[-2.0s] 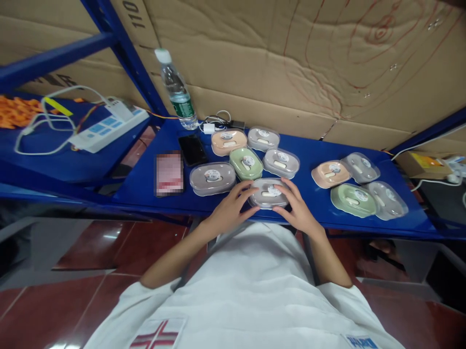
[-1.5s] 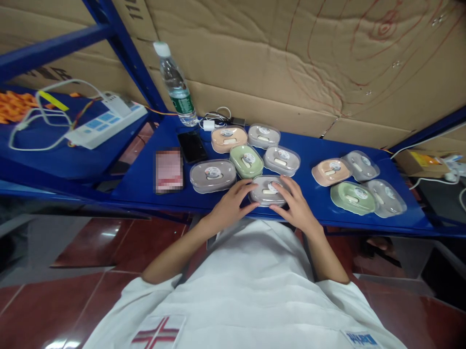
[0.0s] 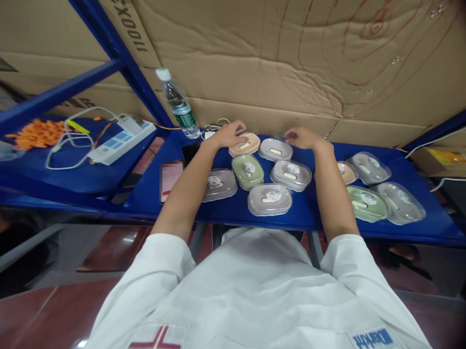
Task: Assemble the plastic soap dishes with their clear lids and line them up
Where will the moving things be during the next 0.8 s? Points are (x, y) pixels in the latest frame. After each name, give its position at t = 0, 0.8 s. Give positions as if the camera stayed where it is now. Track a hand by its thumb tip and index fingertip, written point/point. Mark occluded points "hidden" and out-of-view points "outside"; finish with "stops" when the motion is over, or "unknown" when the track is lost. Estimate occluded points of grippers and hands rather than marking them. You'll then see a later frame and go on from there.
clear soap dish lid: (290, 137) (302, 141)
left hand: (247, 139)/(245, 130) (252, 150)/(246, 147)
right hand: (286, 141)/(283, 136) (269, 151)/(271, 150)

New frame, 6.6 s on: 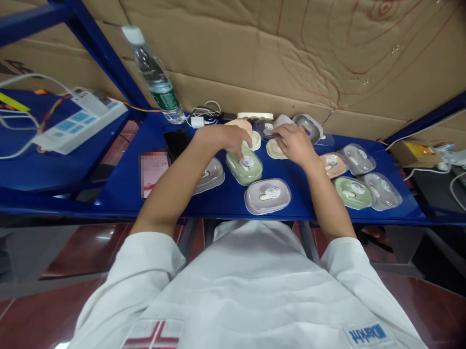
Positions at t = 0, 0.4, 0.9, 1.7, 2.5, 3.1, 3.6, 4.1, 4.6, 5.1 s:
grey soap dish insert: (267, 197) (267, 197) (267, 197) (267, 197) (267, 197) (267, 197) (267, 197) (267, 197) (268, 199) (270, 187)
clear soap dish lid: (268, 195) (268, 195) (268, 195) (268, 195) (268, 195) (268, 195) (268, 195) (268, 195) (268, 194) (283, 164)
grey soap dish insert: (283, 123) (290, 128) (290, 128) (290, 128) (287, 124) (291, 133) stops
green soap dish insert: (244, 166) (253, 158) (249, 162) (265, 142) (268, 142) (270, 140) (292, 139) (296, 122) (309, 128) (309, 128)
clear soap dish lid: (245, 163) (254, 154) hidden hidden hidden hidden (249, 153) stops
cream soap dish base: hidden hidden hidden (251, 162) (259, 163) (263, 144) (285, 110) (282, 120) (287, 122) (287, 122)
left hand: (243, 159)/(251, 146) (255, 147)/(249, 141) (242, 155)/(249, 147) (251, 157)/(258, 149) (248, 172)/(258, 161) (256, 140)/(261, 136) (251, 147)/(261, 114) (246, 138)/(243, 127) (255, 222)/(263, 194) (257, 204)/(263, 189)
right hand: (276, 140)/(270, 134) (257, 166)/(253, 152) (255, 165)/(254, 162) (273, 131)/(270, 138) (282, 128)/(279, 123) (261, 148)/(259, 139) (298, 119)/(298, 112) (283, 131)/(294, 111) (275, 214)/(265, 191) (284, 187)/(282, 172)

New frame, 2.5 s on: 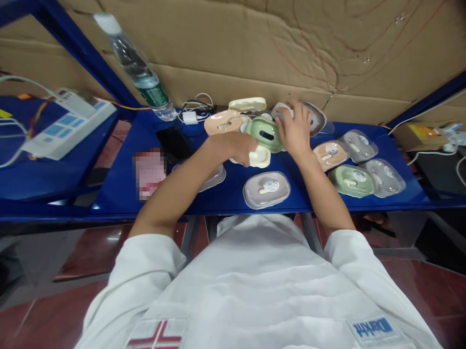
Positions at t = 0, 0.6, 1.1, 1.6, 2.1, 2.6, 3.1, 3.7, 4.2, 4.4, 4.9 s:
grey soap dish insert: (267, 190) (267, 190) (267, 190) (267, 190) (267, 193) (269, 180) (262, 182) (285, 153) (285, 153) (282, 149) (282, 149)
clear soap dish lid: (267, 188) (267, 188) (267, 188) (267, 188) (267, 188) (281, 156) (283, 157) hidden hidden hidden hidden
cream soap dish base: hidden hidden hidden hidden hidden hidden hidden (264, 184) (249, 141) (247, 141) (243, 146)
grey soap dish insert: (213, 177) (213, 177) (213, 177) (213, 177) (213, 177) (213, 177) (213, 177) (213, 177) (213, 177) (213, 177) (228, 187)
clear soap dish lid: (213, 175) (213, 175) (213, 175) (213, 175) (213, 175) (213, 175) (213, 175) (213, 175) (213, 175) (213, 175) (227, 185)
grey soap dish insert: (282, 112) (286, 121) (286, 121) (286, 121) (286, 121) (286, 121) (286, 121) (286, 121) hidden hidden hidden
green soap dish insert: (264, 134) (266, 131) (289, 129) (292, 110) (307, 116) stops
cream soap dish base: (256, 156) (259, 136) (280, 98) (277, 108) (283, 110) stops
left hand: (245, 166)/(255, 154) (251, 132)/(257, 128) (247, 139)/(255, 104) (240, 130)/(237, 119) (255, 216)/(261, 188) (256, 198)/(262, 182) (257, 199)/(257, 173) (253, 195)/(253, 192) (243, 153)/(241, 147) (241, 164)/(239, 144) (229, 199)/(225, 174)
right hand: (277, 117)/(274, 112) (257, 140)/(254, 131) (294, 106)/(294, 98) (279, 120)/(290, 98) (274, 207)/(264, 184) (283, 180)/(280, 164) (268, 197)/(264, 188) (290, 170)/(286, 160) (287, 176)/(282, 171) (282, 178)/(278, 166) (271, 194)/(265, 179)

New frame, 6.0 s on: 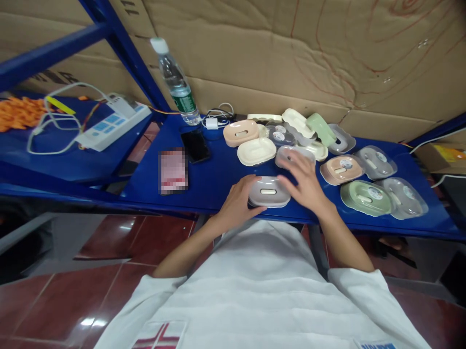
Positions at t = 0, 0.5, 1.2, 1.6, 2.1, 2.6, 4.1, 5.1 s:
grey soap dish insert: (269, 192) (270, 188) (305, 150) (302, 149) (281, 104) (297, 114) stops
clear soap dish lid: (291, 155) (280, 135) hidden hidden hidden hidden hidden hidden
cream soap dish base: hidden (268, 203) (256, 139) (256, 110) (252, 113) stops
peach soap dish insert: (241, 133) (241, 133) (241, 133) (241, 133) (251, 131) (249, 130) (239, 133) (239, 133)
peach soap dish insert: (341, 170) (341, 170) (341, 170) (341, 170) (341, 170) (335, 171) (281, 201) (279, 183)
clear soap dish lid: (343, 167) (343, 167) (343, 167) (343, 167) (339, 167) (335, 168) (265, 98) (250, 109)
left hand: (264, 207)/(261, 178) (268, 209)/(260, 173) (248, 150)/(245, 150) (249, 110)/(245, 110) (242, 123)/(242, 121) (251, 128)/(252, 127) (272, 214)/(275, 205) (271, 210)/(270, 179)
right hand: (277, 178)/(275, 159) (277, 200)/(270, 190) (304, 164)/(303, 150) (307, 161)/(299, 153) (292, 105)/(286, 102) (337, 152)/(335, 143) (260, 105)/(263, 89) (290, 193)/(283, 189)

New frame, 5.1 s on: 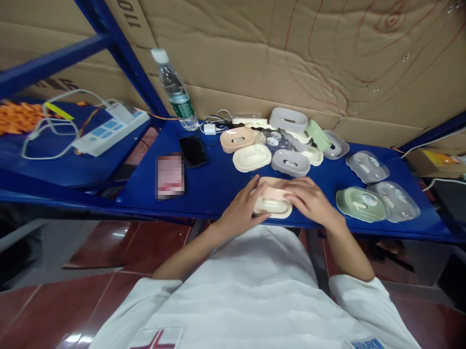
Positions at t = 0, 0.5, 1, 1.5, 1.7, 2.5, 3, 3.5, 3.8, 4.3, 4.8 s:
peach soap dish insert: (275, 188) (323, 126) (315, 141) stops
cream soap dish base: (273, 207) (266, 147) (258, 115) stops
green soap dish insert: (361, 205) (361, 205) (361, 205) (282, 207) (265, 202) (272, 207) (268, 195) (263, 180) (240, 153) (234, 138) (232, 140)
clear soap dish lid: (363, 202) (363, 202) (363, 202) (284, 203) (266, 197) (267, 137) (269, 146) stops
left hand: (269, 215)/(267, 184) (266, 161)/(263, 156) (260, 137)/(259, 113) (267, 225)/(278, 198) (262, 220)/(268, 189) (266, 225)/(269, 208) (263, 211)/(267, 198) (254, 195)/(256, 185) (236, 167)/(233, 157) (234, 151)/(235, 138) (233, 158)/(232, 143)
right hand: (286, 198)/(280, 193) (326, 132)/(324, 133) (346, 181)/(352, 165) (282, 221)/(281, 198) (265, 205)/(262, 191) (269, 152)/(266, 142) (277, 216)/(286, 194) (277, 213)/(274, 202) (275, 214)/(269, 204) (274, 215)/(268, 204) (279, 215)/(275, 210)

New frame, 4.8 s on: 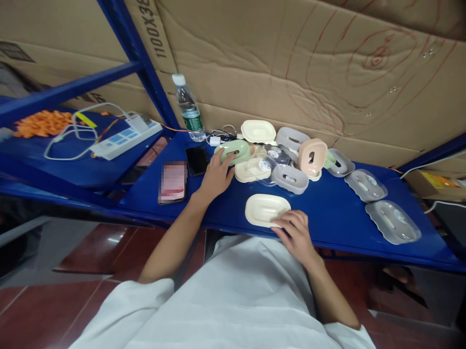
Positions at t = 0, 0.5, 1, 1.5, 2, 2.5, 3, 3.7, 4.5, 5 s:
clear soap dish lid: (258, 167) (250, 197) (246, 201) (223, 187) (221, 184) stops
cream soap dish base: (267, 210) (290, 178) stops
grey soap dish insert: (392, 222) (392, 222) (392, 222) (393, 217) (321, 219) (261, 215) (267, 222) (268, 221) (340, 191) (327, 186)
clear soap dish lid: (394, 219) (394, 219) (394, 219) (393, 214) (322, 217) (262, 213) (299, 214) (335, 203) stops
left hand: (234, 169)/(235, 155) (254, 209)/(259, 192) (251, 220)/(259, 207) (231, 204)/(237, 196) (253, 224)/(259, 215) (255, 230)/(258, 206) (256, 237)/(261, 219) (259, 240)/(257, 216) (249, 219)/(255, 211) (256, 228)/(264, 219)
right hand: (275, 227)/(271, 222) (294, 195)/(294, 189) (295, 211)/(296, 194) (364, 226)/(380, 217) (317, 234)/(325, 219) (266, 233)/(262, 214) (297, 230)/(297, 211) (265, 240)/(259, 227) (346, 197)/(345, 196) (354, 182)/(371, 173)

